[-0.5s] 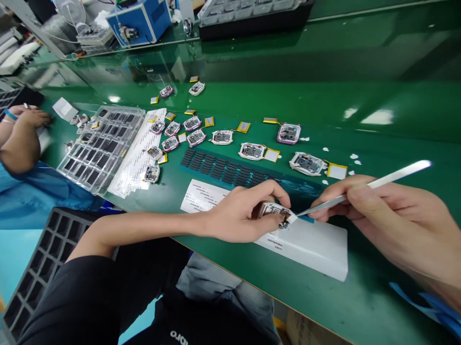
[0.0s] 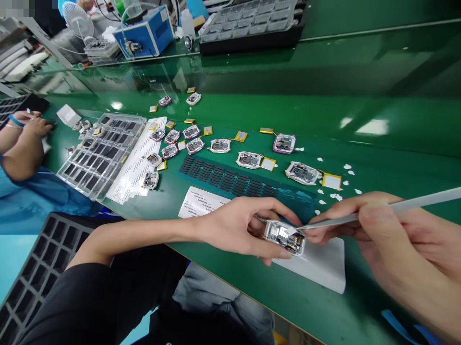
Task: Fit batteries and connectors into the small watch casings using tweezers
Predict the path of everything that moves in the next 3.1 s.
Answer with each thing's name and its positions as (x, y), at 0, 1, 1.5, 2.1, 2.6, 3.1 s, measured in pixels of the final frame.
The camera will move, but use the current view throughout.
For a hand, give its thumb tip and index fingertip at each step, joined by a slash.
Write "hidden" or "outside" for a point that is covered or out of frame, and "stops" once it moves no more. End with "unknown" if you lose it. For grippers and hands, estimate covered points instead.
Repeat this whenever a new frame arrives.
metal tweezers: (382, 210) (365, 209) (374, 219) (349, 216) (355, 217) (348, 228)
white watch casing with battery: (285, 237) (288, 243) (286, 244) (269, 189) (277, 223) (278, 222)
left hand: (295, 262)/(296, 231) (298, 266)/(297, 237) (293, 260)/(299, 240) (266, 191)/(264, 192) (266, 219)/(273, 216) (268, 218)/(277, 218)
right hand: (358, 201)/(321, 227) (328, 205)/(304, 232) (324, 211)/(303, 235) (320, 210)/(304, 205) (322, 218)/(303, 222) (328, 223)/(304, 218)

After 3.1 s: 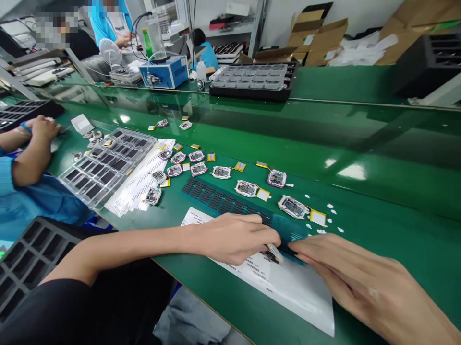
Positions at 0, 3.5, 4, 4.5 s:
metal tweezers: (331, 263) hidden hidden (286, 255)
white watch casing with battery: (271, 252) (190, 134) stops
white watch casing with battery: (186, 125) (186, 125) (180, 116) (172, 106)
left hand: (262, 247)/(270, 248) (196, 123)/(190, 120) unknown

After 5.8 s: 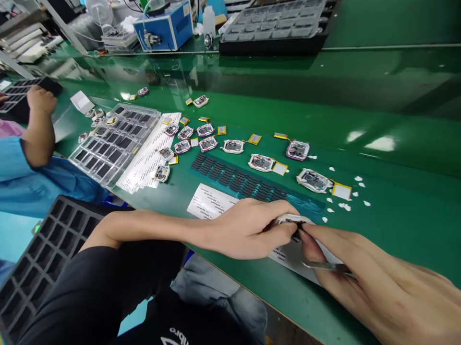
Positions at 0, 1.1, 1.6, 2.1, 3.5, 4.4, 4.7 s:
metal tweezers: (339, 268) (357, 253) (334, 271) (337, 282) (339, 230) (330, 229) (336, 228)
white watch casing with battery: (293, 225) (291, 224) (288, 228) (288, 230) (294, 214) stops
left hand: (296, 228)/(300, 231) (291, 228)/(308, 223) (291, 234)/(299, 219) (297, 236)/(287, 233) (293, 206)/(293, 204) (288, 204)/(292, 201) (288, 204)/(292, 202)
right hand: (317, 247)/(301, 218) (310, 232)/(312, 235) (326, 262)/(319, 221) (320, 255)/(320, 231) (312, 233)/(306, 265) (305, 229)/(323, 270) unknown

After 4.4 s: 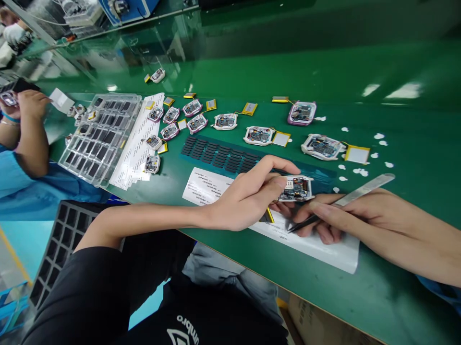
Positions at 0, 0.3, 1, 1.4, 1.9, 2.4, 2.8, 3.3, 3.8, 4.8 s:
metal tweezers: (341, 202) (350, 200) (373, 195) (390, 191) (397, 187) (399, 186) (399, 187) (401, 188) (397, 192) (390, 201)
white watch casing with battery: (295, 188) (296, 188) (298, 202) (300, 219) (300, 218) (299, 218) (298, 217) (295, 214) (307, 183) (284, 203)
left hand: (290, 180)/(294, 175) (289, 179)/(295, 176) (297, 217)/(315, 197) (304, 235)/(321, 211) (306, 234)/(318, 211) (305, 234)/(319, 212) (308, 233)/(318, 211) (302, 225)/(316, 209) (303, 186)/(319, 171) (283, 201)/(287, 204)

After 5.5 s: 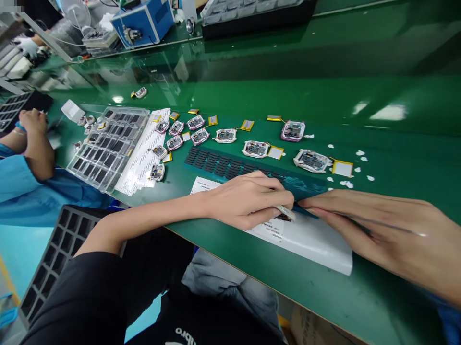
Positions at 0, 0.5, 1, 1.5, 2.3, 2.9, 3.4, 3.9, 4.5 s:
metal tweezers: (362, 219) (364, 214) (373, 213) (403, 203) (358, 244) (331, 264) (326, 264) (342, 256) (359, 251)
white watch casing with battery: (283, 214) (290, 225) (294, 220) (298, 224) (258, 164) (258, 185) (261, 188) (266, 181) (268, 175)
left hand: (280, 211)/(283, 215) (279, 219)/(287, 218) (278, 215)/(281, 214) (281, 220)/(290, 223) (300, 168)/(259, 166) (312, 189)/(256, 186) (313, 192)/(257, 190) (308, 187)/(284, 165) (314, 192)/(284, 167)
right hand: (326, 218)/(300, 213) (322, 213)/(297, 210) (332, 211)/(304, 207) (354, 197)/(330, 179) (345, 238)/(317, 215) (326, 266)/(290, 222) (327, 267)/(286, 228) (326, 243)/(298, 219) (334, 238)/(313, 212)

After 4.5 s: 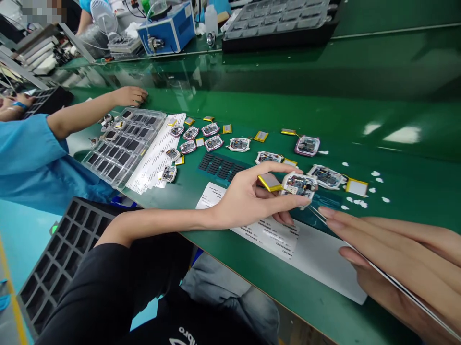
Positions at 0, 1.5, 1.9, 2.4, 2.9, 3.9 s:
metal tweezers: (378, 271) hidden (373, 256) (348, 257) (338, 272) (364, 247)
white watch casing with battery: (300, 187) (228, 108) stops
purple watch casing with battery: (308, 146) (296, 154) (314, 220) (301, 218) (295, 222) (299, 222)
left hand: (336, 207)/(302, 179) (300, 158)/(299, 155) (324, 209)/(318, 205) (303, 222)/(310, 208) (294, 227)/(320, 219) (308, 227)/(314, 220)
right hand: (350, 256)/(332, 227) (385, 225)/(375, 201) (340, 224)/(349, 203) (357, 231)/(324, 203) (331, 242)/(303, 220) (371, 220)/(334, 199)

